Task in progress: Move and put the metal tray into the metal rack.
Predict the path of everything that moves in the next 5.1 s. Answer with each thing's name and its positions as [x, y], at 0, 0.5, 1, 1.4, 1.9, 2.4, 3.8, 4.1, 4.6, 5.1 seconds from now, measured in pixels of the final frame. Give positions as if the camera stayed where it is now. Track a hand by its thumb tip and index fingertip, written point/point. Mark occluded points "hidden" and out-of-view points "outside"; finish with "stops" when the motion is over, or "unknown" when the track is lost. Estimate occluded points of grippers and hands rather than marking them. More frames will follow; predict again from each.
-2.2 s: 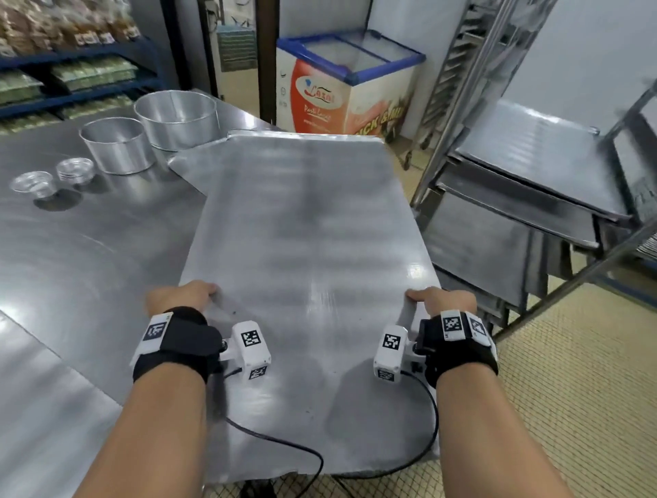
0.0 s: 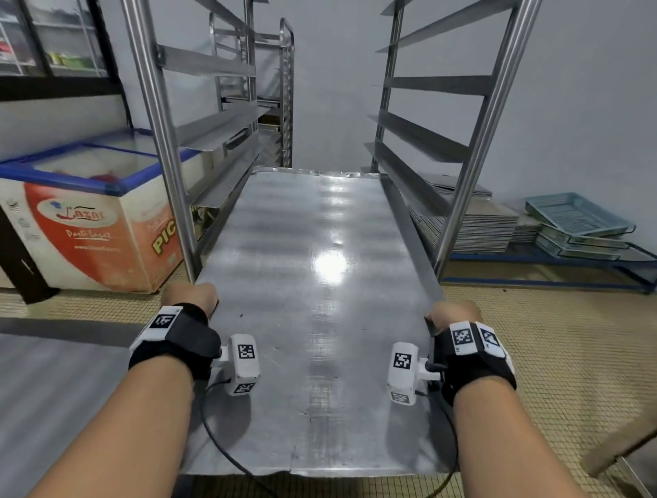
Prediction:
flat metal baking tray: hidden hidden [317, 244] [305, 253] [307, 238] [317, 212] [322, 209] [322, 209] [322, 209] hidden
flat metal baking tray: outside outside outside outside outside outside outside outside [2, 478] [30, 492]

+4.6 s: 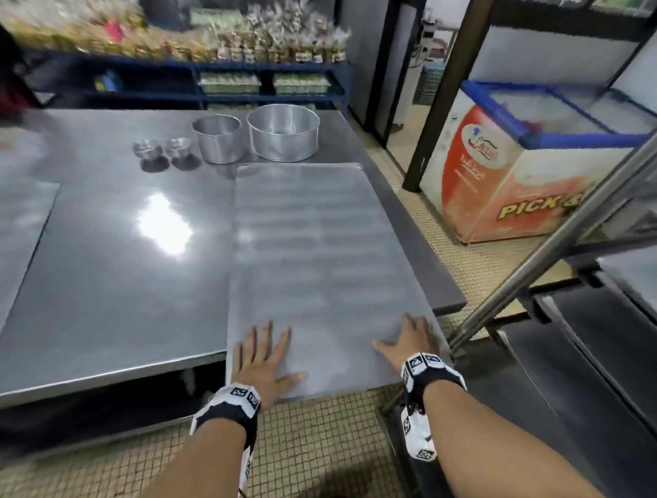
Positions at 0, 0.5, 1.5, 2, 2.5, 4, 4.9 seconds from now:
flat metal baking tray: [316, 267] [315, 287] [102, 377] outside outside outside outside
flat metal baking tray: [20, 241] [20, 241] [20, 241] [20, 241] [20, 241] outside outside
left hand: [305, 372]/[286, 326] [290, 401]/[211, 384] outside outside outside outside outside
right hand: [374, 341]/[408, 314] [377, 358]/[436, 332] [194, 447]/[280, 387] outside/[183, 415] [3, 480]/[128, 410] outside [48, 489]/[87, 477]

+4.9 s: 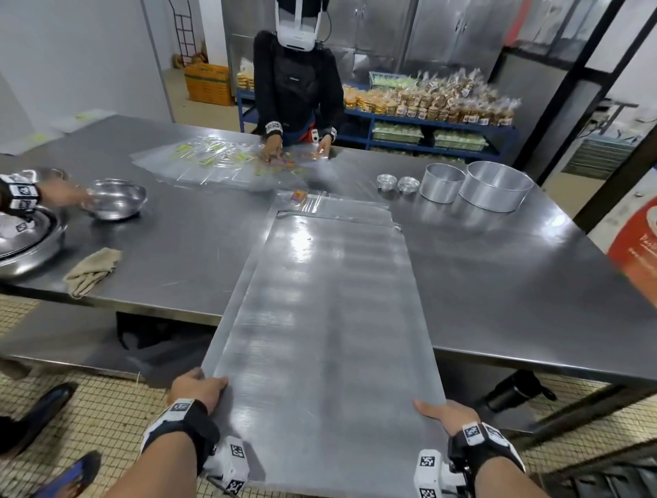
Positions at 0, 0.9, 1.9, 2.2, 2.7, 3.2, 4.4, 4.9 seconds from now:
flat metal baking tray: [333, 331] [320, 314] [326, 281] [326, 283] [328, 283] [328, 291] [328, 298] [333, 329]
flat metal baking tray: [320, 318] [328, 312] [329, 302] [330, 302] [331, 302] [330, 306] [332, 312] [342, 335]
left hand: [222, 386]/[214, 387] [234, 346]/[219, 351] [252, 316]/[236, 317] [250, 324]/[235, 324] [251, 318]/[239, 323] [248, 325]/[237, 333] [257, 331]/[238, 339] [254, 349]/[231, 356]
right hand: [416, 408]/[426, 412] [393, 375]/[407, 385] [384, 330]/[413, 344] [385, 329]/[420, 340] [383, 328]/[408, 344] [404, 346]/[415, 356] [382, 350]/[420, 354] [403, 398]/[424, 410]

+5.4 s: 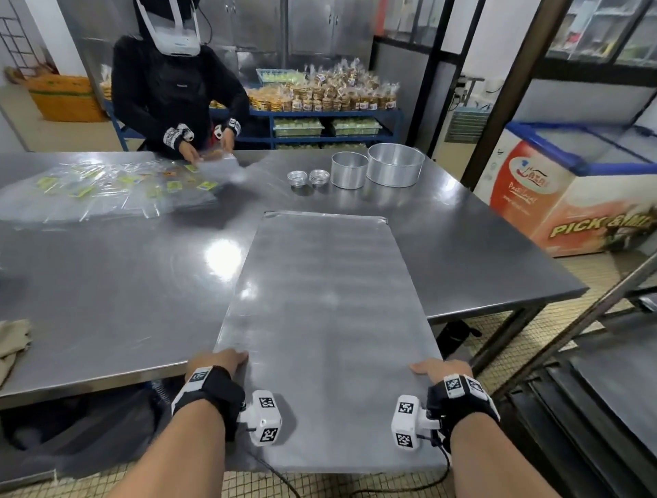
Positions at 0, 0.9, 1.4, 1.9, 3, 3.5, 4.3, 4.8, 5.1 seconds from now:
flat metal baking tray: [326, 323] [422, 332] [581, 391] outside outside outside outside outside outside
flat metal baking tray: [326, 323] [421, 332] [580, 390] outside outside outside outside outside outside
left hand: [248, 352]/[226, 367] [326, 297]/[315, 296] [425, 306]/[412, 300] [537, 303]/[518, 296] unknown
right hand: [411, 365]/[429, 371] [502, 476]/outside outside outside outside unknown

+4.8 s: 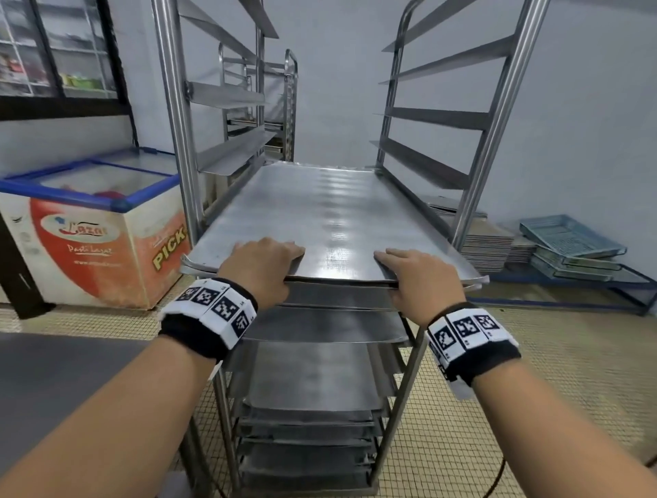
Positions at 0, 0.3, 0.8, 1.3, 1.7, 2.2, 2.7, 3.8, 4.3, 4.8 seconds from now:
flat metal baking tray: [331, 218] [330, 202] [329, 190] stops
flat metal baking tray: [331, 221] [330, 204] [329, 192] stops
tall steel tray rack: [331, 241] [331, 241] [331, 241] [331, 241] [329, 194] [333, 185] [327, 170] [332, 152] [338, 147] [336, 141]
left hand: [276, 280]/[295, 266] [281, 255]/[295, 245] [285, 232]/[299, 220] [255, 179]/[227, 134] [201, 122]/[174, 134] [213, 126]/[198, 132] [225, 122]/[212, 123] [266, 117]/[258, 118] [280, 116]/[274, 118] [286, 117]/[281, 118]
right hand: [393, 282]/[379, 266] [387, 257]/[375, 247] [377, 237]/[366, 223] [415, 190]/[446, 178] [473, 156]/[491, 160] [462, 158]/[475, 161] [424, 148]/[433, 150] [398, 134]/[405, 137] [395, 131]/[401, 135] [388, 128]/[392, 131]

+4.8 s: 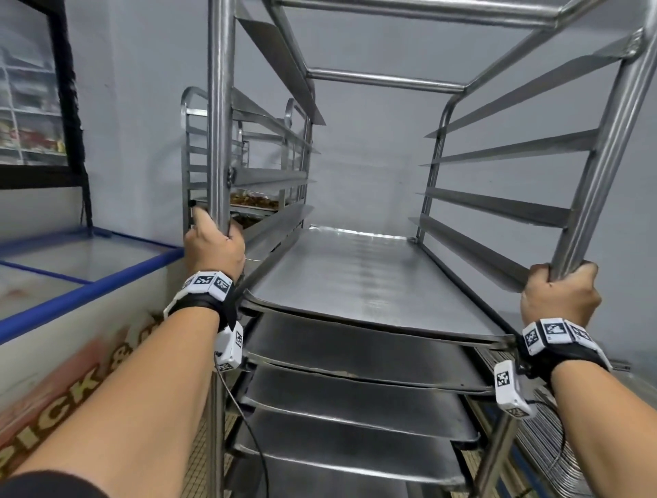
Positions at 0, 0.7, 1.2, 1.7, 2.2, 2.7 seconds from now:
tall steel tray rack: [375, 272] [367, 242] [369, 225] [369, 219] stops
left hand: [229, 220]/[213, 224] [269, 204]/[260, 206] [290, 198]/[282, 200] [305, 195]/[297, 195] [313, 193]/[306, 194] [313, 193]/[305, 192]
right hand: [556, 264]/[567, 273] [482, 236]/[488, 241] [456, 222]/[461, 227] [444, 214]/[448, 218] [438, 211]/[442, 214] [435, 209]/[438, 214]

